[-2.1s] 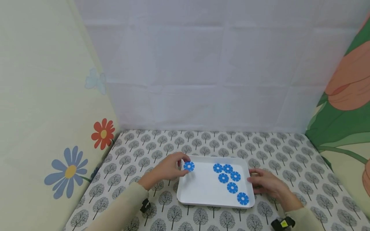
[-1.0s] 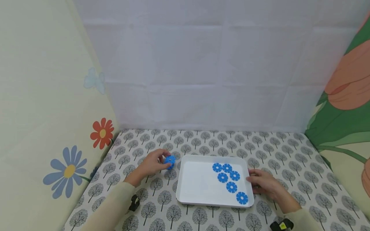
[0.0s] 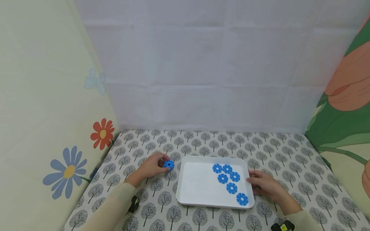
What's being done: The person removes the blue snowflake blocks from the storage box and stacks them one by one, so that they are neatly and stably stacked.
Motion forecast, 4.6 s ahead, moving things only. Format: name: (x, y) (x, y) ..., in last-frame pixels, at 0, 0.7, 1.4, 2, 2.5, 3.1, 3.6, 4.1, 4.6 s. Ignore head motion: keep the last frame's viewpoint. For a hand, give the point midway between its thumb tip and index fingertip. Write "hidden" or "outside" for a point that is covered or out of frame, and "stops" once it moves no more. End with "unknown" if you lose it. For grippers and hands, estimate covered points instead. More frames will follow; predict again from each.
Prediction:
left hand: (158, 163) (158, 164) (180, 156) (203, 168) (214, 177) (222, 184) (227, 190) (230, 195) (230, 198)

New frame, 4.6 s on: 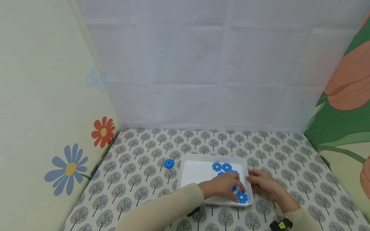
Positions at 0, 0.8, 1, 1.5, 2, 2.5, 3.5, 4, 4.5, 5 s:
blue snowflake block: (242, 197) (237, 188) (230, 180) (214, 170) (199, 163) (180, 159) (169, 161) stops
left hand: (229, 196) (224, 186) (218, 180) (202, 169) (188, 162) (169, 158) (157, 161) (157, 161) (157, 160) (166, 156)

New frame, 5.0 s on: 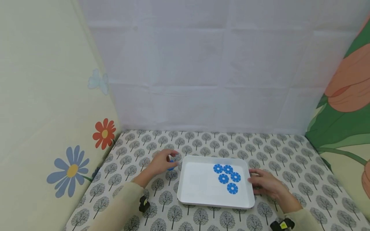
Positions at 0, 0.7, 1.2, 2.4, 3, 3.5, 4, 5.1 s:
blue snowflake block: (232, 188) (232, 188) (232, 188) (232, 188) (232, 188) (232, 188) (232, 189) (230, 179)
left hand: (167, 157) (192, 164) (207, 172) (220, 187) (221, 188) (220, 188) (219, 189) (217, 181)

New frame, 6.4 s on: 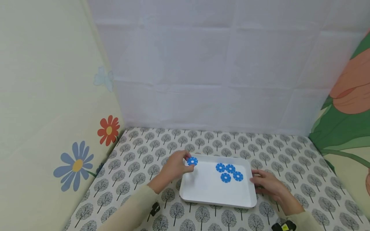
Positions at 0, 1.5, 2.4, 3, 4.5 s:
blue snowflake block: (192, 161) (172, 160) stops
left hand: (181, 162) (160, 161) (161, 162) (160, 158) (211, 170)

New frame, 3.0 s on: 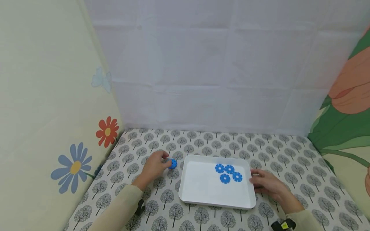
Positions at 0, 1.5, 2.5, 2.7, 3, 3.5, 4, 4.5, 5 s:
blue snowflake block: (225, 178) (225, 178) (225, 178) (225, 178) (225, 178) (225, 178) (224, 175) (214, 167) (201, 163)
left hand: (159, 159) (210, 171) (213, 178) (213, 178) (214, 179) (213, 179) (211, 176) (204, 167) (191, 162)

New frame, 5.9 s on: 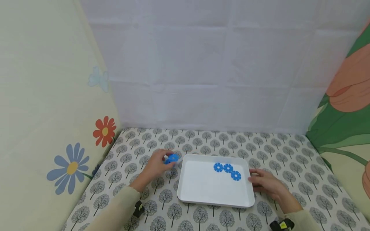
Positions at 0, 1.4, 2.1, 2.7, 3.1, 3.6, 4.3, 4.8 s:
left hand: (163, 157) (159, 161) (158, 155) (177, 152) (186, 154) (195, 159) (204, 166) (205, 168)

